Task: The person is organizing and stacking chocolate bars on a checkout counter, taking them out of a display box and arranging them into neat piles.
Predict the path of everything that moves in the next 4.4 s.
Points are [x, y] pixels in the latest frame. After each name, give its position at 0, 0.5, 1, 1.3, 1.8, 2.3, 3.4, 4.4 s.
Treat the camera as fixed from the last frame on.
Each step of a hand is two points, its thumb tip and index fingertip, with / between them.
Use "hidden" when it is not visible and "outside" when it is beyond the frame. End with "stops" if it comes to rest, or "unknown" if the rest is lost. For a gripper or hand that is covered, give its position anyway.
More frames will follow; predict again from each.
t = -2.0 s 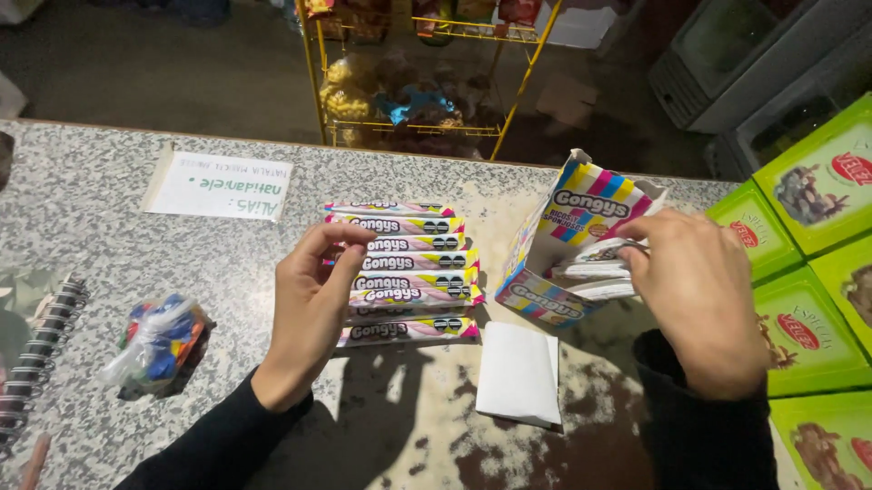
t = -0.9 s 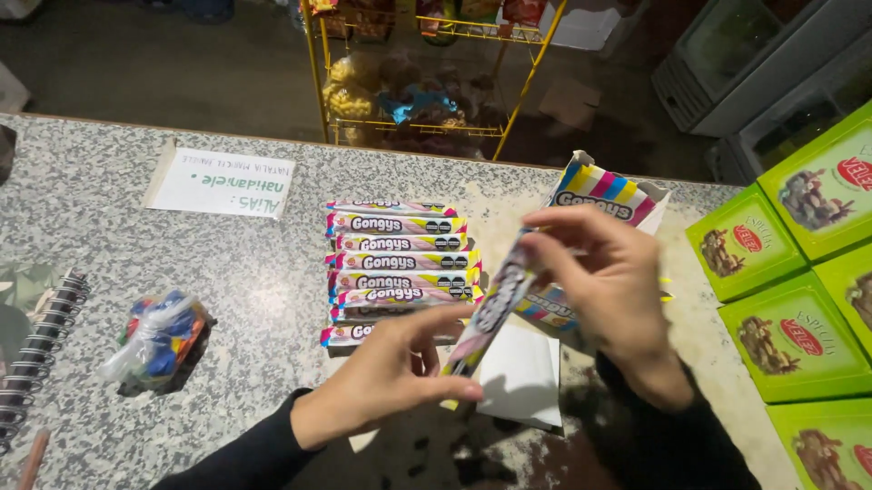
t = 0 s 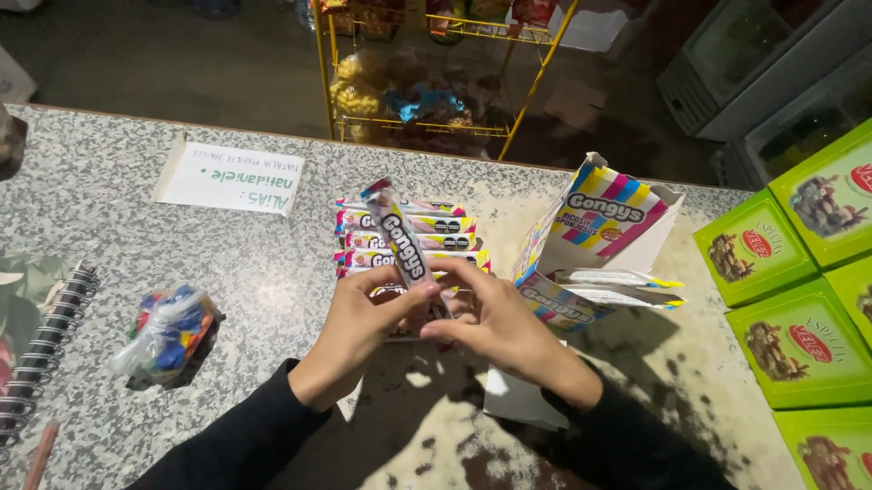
Gongys candy bar: [407, 259] [402, 265] [409, 260] [410, 227] [406, 233] [404, 221] stops
Gongys candy bar: [617, 278] [617, 278] [617, 278] [617, 278] [617, 278] [617, 278] [600, 267] [496, 322]
left hand: [439, 285]/[425, 293] [401, 256]/[398, 279] [364, 225]/[377, 258] [357, 209]/[363, 219] [349, 235]/[354, 222] [332, 222]/[325, 204] [349, 225]/[372, 224] [495, 398]/[478, 360]
right hand: [424, 333]/[424, 264] [439, 313]/[419, 270] [456, 291]/[432, 261] [477, 258]/[471, 248] [477, 256]/[456, 239] [477, 255]/[465, 235] [612, 282]/[603, 265] [529, 249]/[521, 245]

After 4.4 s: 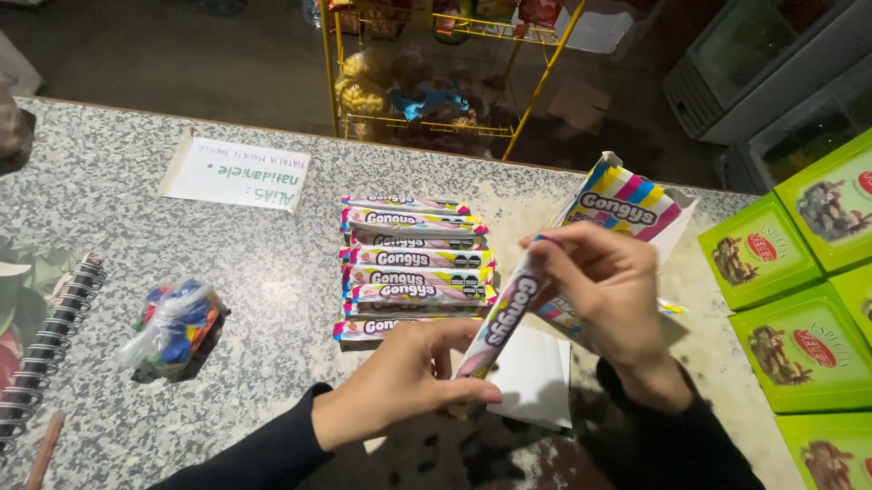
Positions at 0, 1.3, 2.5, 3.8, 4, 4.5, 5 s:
Gongys candy bar: [503, 320] [404, 241] [414, 244] stops
Gongys candy bar: [668, 308] [668, 308] [668, 308] [632, 241] [683, 228] [451, 303] [434, 276]
left hand: [499, 396]/[482, 358] [357, 209]/[370, 229] [354, 232]/[346, 214] [416, 287]/[419, 270] [440, 318]/[444, 293] [413, 327]/[414, 307] [411, 337]/[395, 298]
right hand: [535, 248]/[527, 245] [466, 275]/[449, 240] [484, 251]/[473, 231] [654, 260]/[660, 228] [748, 230]/[749, 214] [509, 272]/[498, 260] [424, 347]/[422, 319]

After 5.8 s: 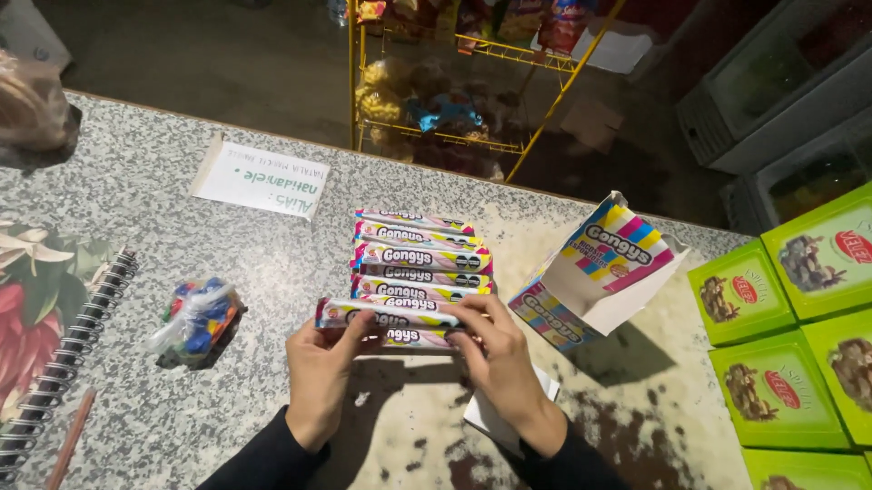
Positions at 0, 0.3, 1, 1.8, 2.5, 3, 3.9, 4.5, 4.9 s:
Gongys candy bar: [395, 316] [404, 312] [419, 311] [430, 310] [430, 310] [430, 310] [430, 310] hidden hidden
Gongys candy bar: [420, 304] [420, 304] [420, 304] [420, 304] [420, 304] [420, 304] [445, 284] [478, 297] [433, 262]
white paper napkin: [499, 412] [499, 412] [499, 412] [509, 411] [417, 345] [436, 366] [654, 304] [538, 277] [439, 321]
left hand: [367, 313]/[371, 316] [348, 302]/[366, 319] [355, 305]/[356, 279] [390, 343]/[384, 318] [379, 325]/[396, 317] [404, 350]/[399, 314] [432, 301]/[437, 277] [475, 276]/[494, 259] [420, 241]/[445, 241]
right hand: [453, 335]/[441, 305] [457, 325]/[464, 305] [474, 307]/[476, 299] [504, 397]/[518, 381] [462, 357]/[421, 345] [420, 378]/[440, 363] [528, 292]/[554, 262] [495, 316]/[483, 279] [446, 371]/[412, 335]

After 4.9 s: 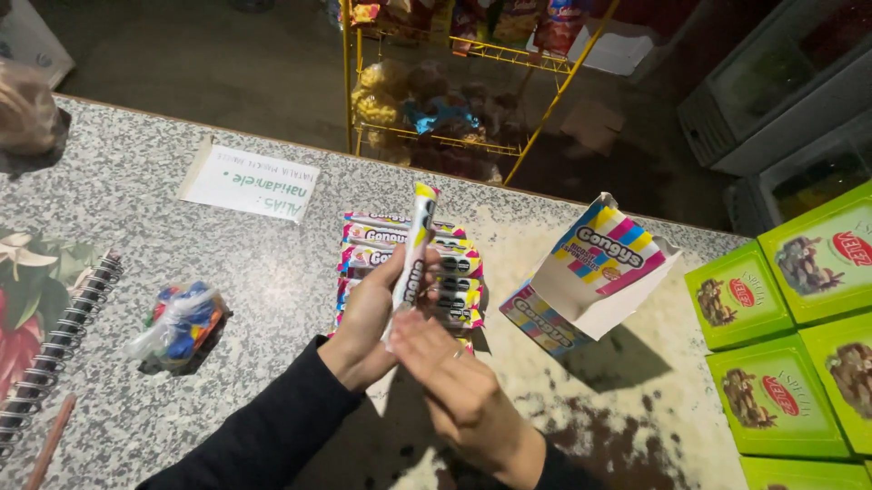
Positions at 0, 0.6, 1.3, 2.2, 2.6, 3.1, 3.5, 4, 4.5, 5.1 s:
Gongys candy bar: [413, 265] [448, 298] [415, 340] [415, 289] [425, 281] [435, 284] [428, 267] [396, 262] [406, 259] [447, 292]
white paper napkin: [396, 331] [447, 282] [468, 275] [463, 318] [459, 361] [463, 352] [481, 317] [407, 321] [435, 321] [443, 296]
left hand: [407, 243]/[433, 243] [460, 281]/[485, 271] [452, 367]/[485, 257] [412, 248]/[414, 217] [447, 277]/[415, 219] [453, 279]/[454, 256] [435, 266]/[454, 276] [404, 249]/[413, 257] [417, 254]/[432, 244] [438, 284]/[454, 276]
right hand: [431, 377]/[394, 340] [484, 324]/[455, 293] [499, 319]/[475, 285] [481, 334]/[443, 295] [431, 354]/[425, 319] [443, 348]/[440, 310] [470, 314]/[472, 281] [437, 363]/[403, 332] [473, 361]/[434, 334] [472, 328]/[438, 296]

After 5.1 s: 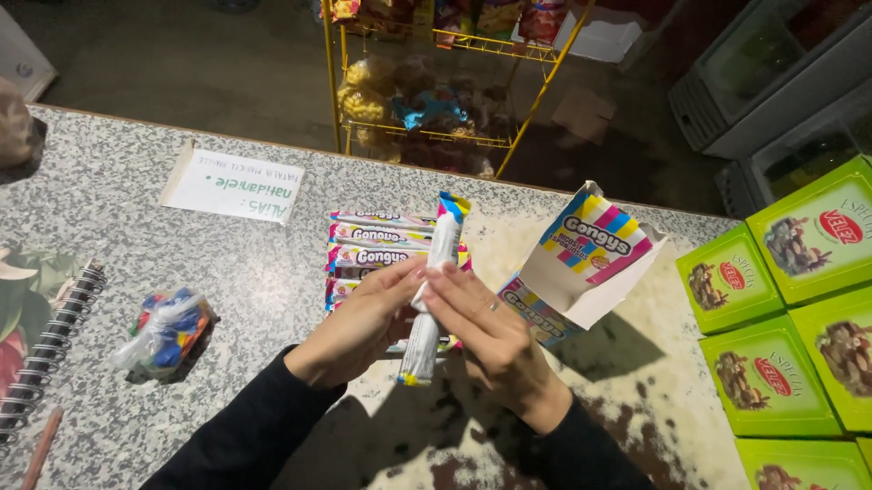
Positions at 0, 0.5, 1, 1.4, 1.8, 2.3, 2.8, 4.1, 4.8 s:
Gongys candy bar: hidden hidden hidden hidden hidden hidden hidden [401, 305] [416, 261]
Gongys candy bar: [435, 289] [437, 340] [424, 369] [424, 357] [416, 300] [577, 274] [597, 274] stops
white paper napkin: [424, 294] [447, 266] [426, 289] [455, 266] [484, 308] [638, 302] [640, 280] [633, 261] [491, 310]
left hand: [424, 281]/[441, 272] [461, 362]/[473, 272] [450, 348]/[461, 266] [454, 350]/[472, 283] [416, 263]/[392, 240] [431, 262]/[434, 265] [433, 288]/[436, 263] [376, 316]/[394, 312] [415, 264]/[449, 266]
right hand: [457, 324]/[422, 294] [459, 327]/[443, 277] [454, 326]/[427, 294] [491, 295]/[454, 270] [493, 315]/[469, 276] [656, 259]/[645, 266] [628, 251]/[629, 238] [627, 257]/[636, 224] [459, 354]/[408, 298]

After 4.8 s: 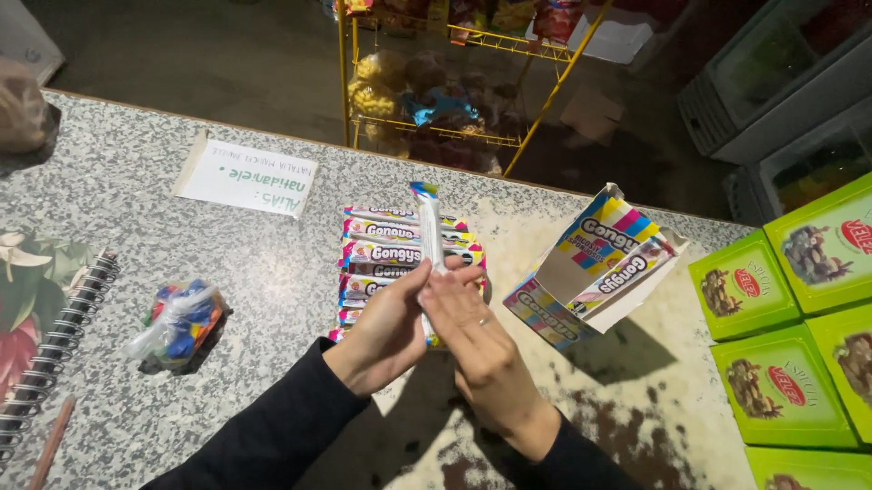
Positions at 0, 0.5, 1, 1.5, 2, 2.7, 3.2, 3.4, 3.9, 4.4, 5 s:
Gongys candy bar: [432, 259] [420, 261] [460, 277] [446, 345] [451, 345] [433, 295] [438, 254] [430, 264] [409, 257] [437, 282] [451, 316]
white paper napkin: [510, 310] [407, 344] [457, 275] [443, 288] [474, 272] [465, 336] [484, 304] [455, 284] [422, 328] [423, 322] [452, 282]
left hand: [431, 262]/[465, 265] [419, 245]/[443, 248] [460, 291]/[482, 247] [466, 349]/[481, 284] [473, 374]/[500, 314] [466, 291]/[411, 249] [448, 272]/[453, 271] [438, 261]/[449, 264] [412, 240]/[422, 254] [442, 271]/[452, 250] [468, 341]/[491, 278]
right hand: [474, 353]/[426, 296] [449, 368]/[408, 344] [492, 314]/[464, 284] [471, 338]/[435, 298] [507, 296]/[471, 270] [441, 334]/[433, 309] [481, 303]/[481, 270] [468, 329]/[465, 290] [466, 354]/[424, 334] [446, 344]/[427, 319] [485, 322]/[463, 289]

